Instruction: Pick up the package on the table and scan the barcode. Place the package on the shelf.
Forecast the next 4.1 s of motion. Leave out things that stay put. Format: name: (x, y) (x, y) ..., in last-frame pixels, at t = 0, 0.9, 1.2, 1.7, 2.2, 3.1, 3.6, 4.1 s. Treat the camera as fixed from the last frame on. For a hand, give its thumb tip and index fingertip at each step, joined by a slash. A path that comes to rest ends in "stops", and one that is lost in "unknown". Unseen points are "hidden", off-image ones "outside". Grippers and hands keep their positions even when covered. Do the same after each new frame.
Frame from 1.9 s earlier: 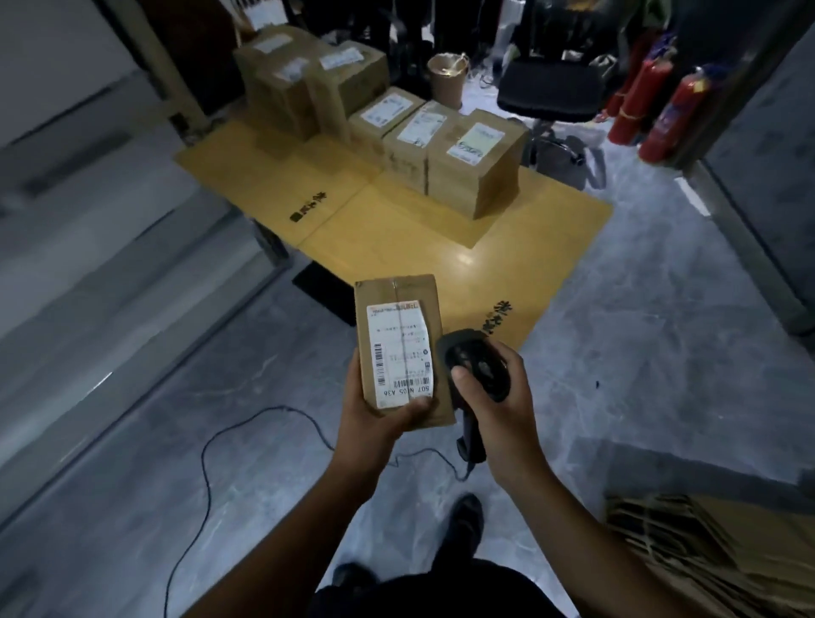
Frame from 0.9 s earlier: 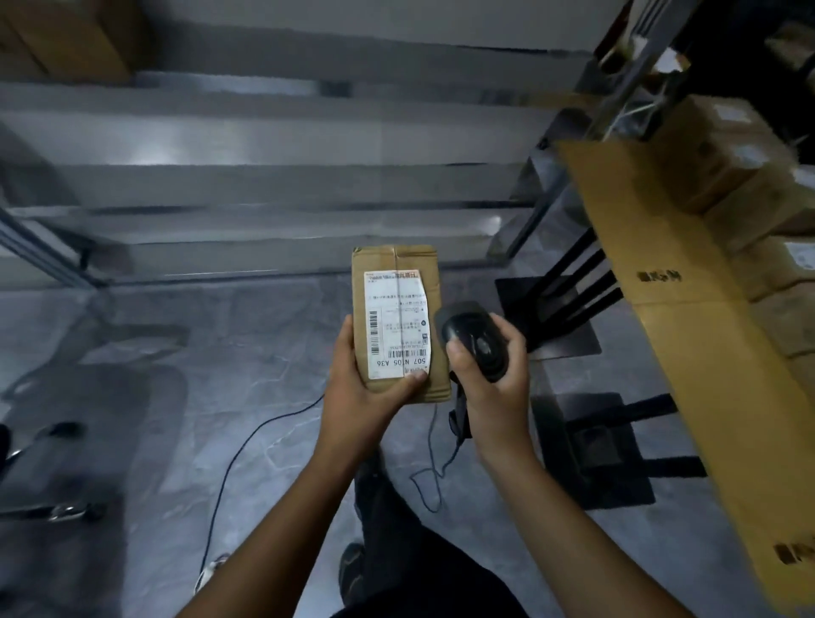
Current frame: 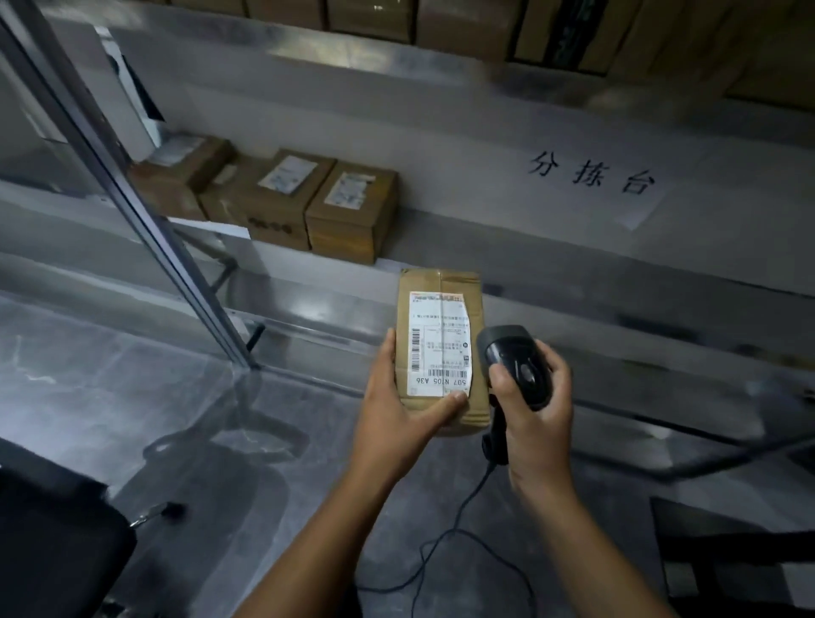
black handheld barcode scanner: (514, 375) (463, 235) (463, 233) (464, 225) (462, 224) outside outside outside
narrow cardboard box with creased white label: (441, 349) (419, 221) (423, 212) (415, 192) (407, 181) hidden hidden hidden
left hand: (467, 396)/(392, 325) (430, 241)/(390, 202) (431, 235)/(414, 206) (433, 212)/(423, 193) (425, 195)/(421, 184) (721, 589)/(739, 515) outside outside
right hand: (495, 370)/(530, 340) (448, 228)/(476, 219) (451, 226)/(474, 221) (456, 211)/(476, 219) (454, 209)/(479, 220) outside outside outside

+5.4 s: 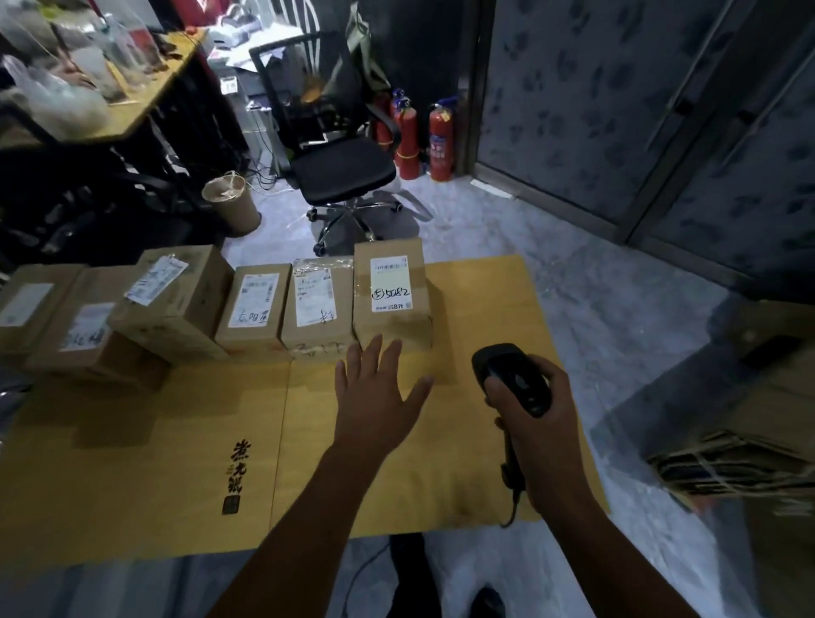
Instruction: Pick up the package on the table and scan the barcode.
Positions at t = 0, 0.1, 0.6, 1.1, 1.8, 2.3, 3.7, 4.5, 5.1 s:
black handheld barcode scanner: (512, 389) (502, 373) (479, 354) (515, 391) (532, 438) (535, 455) outside hidden hidden
cardboard box with label marked 5082: (392, 293) (392, 293) (393, 289) (433, 371) (458, 423) (462, 433) outside hidden hidden
left hand: (428, 374)/(396, 337) (423, 344)/(395, 313) (415, 302)/(399, 282) (471, 406)/(447, 375) (475, 457)/(391, 414) (484, 473)/(417, 432) outside unknown
right hand: (488, 382)/(521, 358) (478, 362)/(513, 344) (461, 348)/(490, 334) (499, 389)/(520, 365) (512, 439)/(533, 409) (511, 455)/(537, 424) outside unknown

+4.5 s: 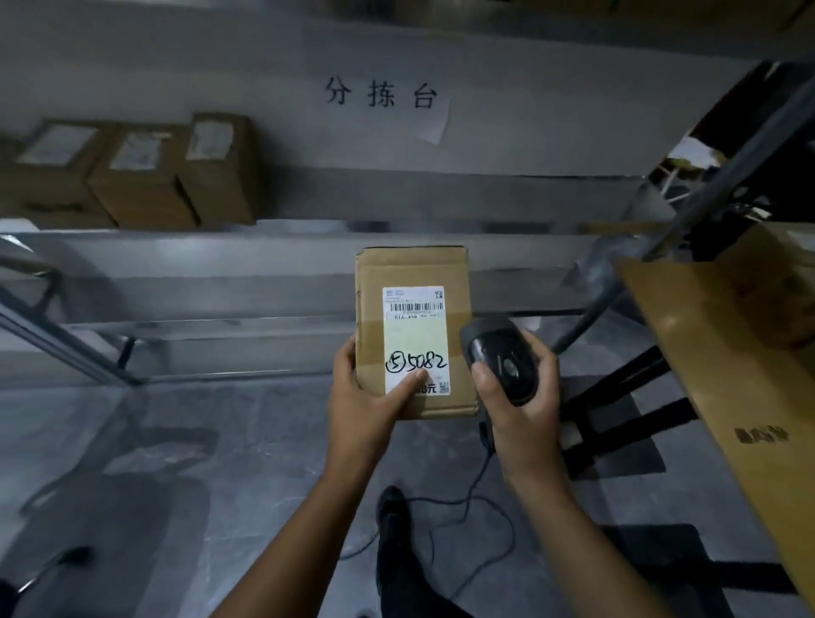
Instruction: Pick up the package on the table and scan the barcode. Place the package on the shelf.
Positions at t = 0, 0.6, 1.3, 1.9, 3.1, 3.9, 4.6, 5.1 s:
black handheld barcode scanner: (499, 367) (416, 189) (348, 155) (344, 161) (414, 220) (764, 491) outside outside
cardboard box with label marked 5082: (415, 333) (345, 183) (292, 146) (294, 147) (276, 145) hidden hidden hidden
left hand: (424, 376)/(371, 340) (353, 209)/(298, 196) (299, 168)/(262, 152) (305, 169)/(280, 145) (368, 217)/(369, 200) (666, 428)/(665, 379) outside outside
right hand: (480, 370)/(513, 333) (402, 189)/(428, 171) (333, 157)/(357, 138) (332, 165)/(351, 147) (401, 213)/(430, 207) (754, 464)/(813, 489) outside outside

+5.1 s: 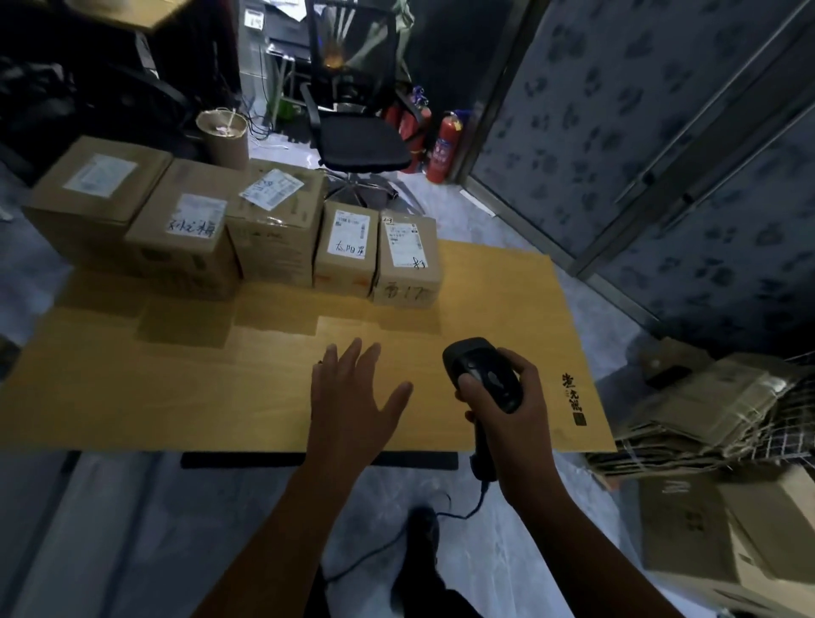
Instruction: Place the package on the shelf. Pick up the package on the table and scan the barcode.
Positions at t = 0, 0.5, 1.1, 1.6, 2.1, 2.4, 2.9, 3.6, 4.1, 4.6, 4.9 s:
black handheld barcode scanner: (483, 382) (491, 313) (497, 295) (499, 327) (492, 336) (497, 337) (552, 370) (513, 468) outside hidden hidden
taped cardboard box marked 2-3: (407, 259) (407, 259) (414, 268) (437, 331) (439, 332) (441, 331) (461, 359) (422, 495) outside hidden hidden
left hand: (408, 381)/(375, 345) (446, 299)/(414, 283) (452, 289)/(426, 267) (452, 349)/(450, 329) (458, 347)/(401, 316) (464, 347)/(401, 316) (491, 391)/(440, 346) (474, 534)/(391, 524) outside unknown
right hand: (461, 378)/(492, 352) (481, 306)/(495, 298) (488, 287)/(500, 282) (488, 321)/(502, 312) (483, 324)/(502, 321) (487, 329)/(503, 320) (541, 366)/(543, 350) (503, 481)/(500, 433) outside unknown

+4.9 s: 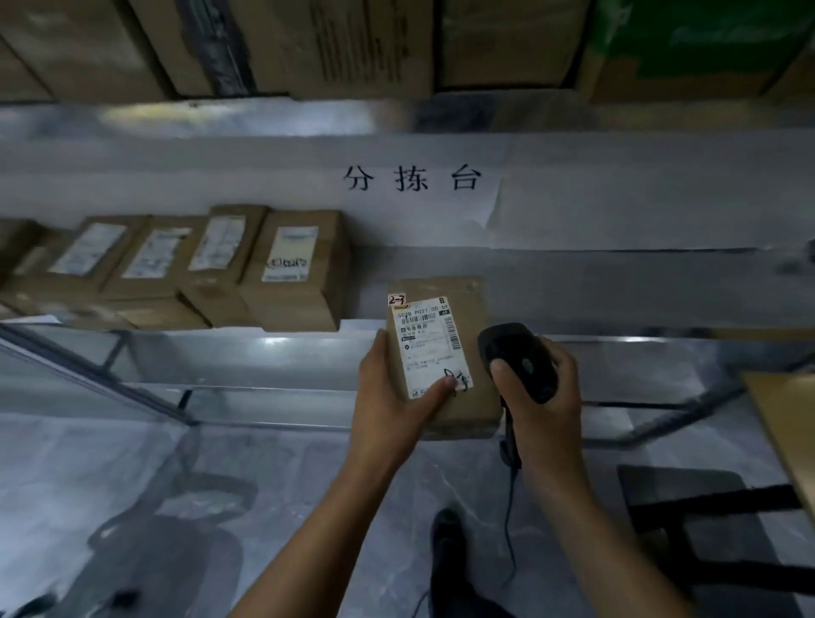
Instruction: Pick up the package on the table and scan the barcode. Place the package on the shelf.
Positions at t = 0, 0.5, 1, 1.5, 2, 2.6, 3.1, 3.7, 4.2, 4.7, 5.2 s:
black handheld barcode scanner: (517, 370) (469, 306) (437, 297) (475, 305) (576, 352) outside outside outside outside outside outside
taped cardboard box marked 2-3: (441, 357) (415, 317) (390, 301) (384, 277) (378, 272) stops
left hand: (455, 379)/(389, 327) (418, 309)/(387, 281) (401, 294)/(390, 272) (402, 273)/(385, 247) (479, 302)/(464, 278) outside outside outside outside outside outside
right hand: (497, 367)/(531, 341) (450, 301)/(478, 282) (425, 291)/(447, 276) (460, 295)/(488, 288) (563, 338)/(591, 335) outside outside outside outside outside outside

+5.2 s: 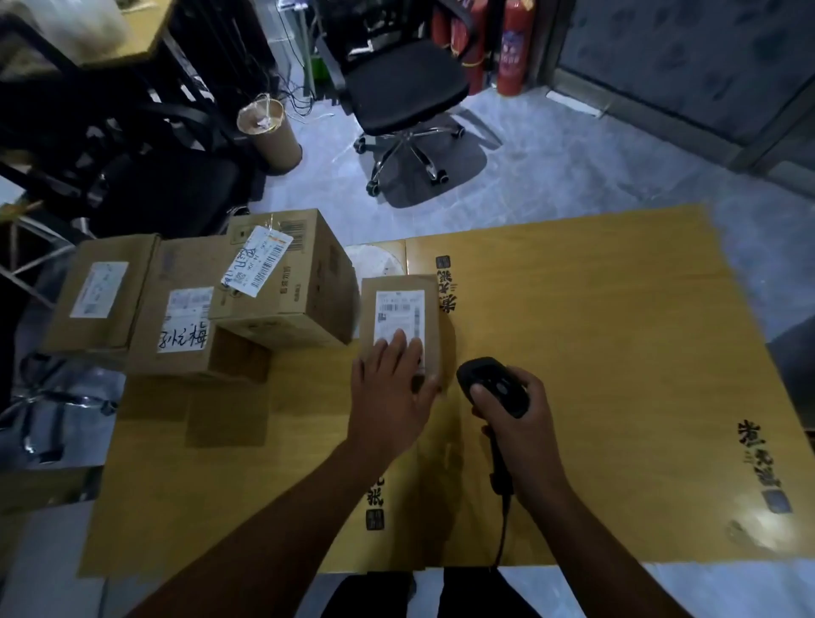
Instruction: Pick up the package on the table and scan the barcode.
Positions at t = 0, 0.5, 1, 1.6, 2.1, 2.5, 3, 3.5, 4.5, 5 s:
black handheld barcode scanner: (494, 396) (499, 424) (477, 442) (462, 595) outside outside outside hidden outside outside
small cardboard box with handwritten Chinese on label: (401, 329) (431, 395) (431, 403) (394, 517) outside outside outside outside outside outside
left hand: (432, 374)/(416, 339) (430, 445)/(399, 379) (424, 474)/(375, 386) (435, 603)/(368, 555) outside outside outside unknown
right hand: (473, 385)/(502, 367) (473, 410)/(511, 393) (453, 431)/(487, 413) (441, 607)/(447, 553) outside outside outside unknown

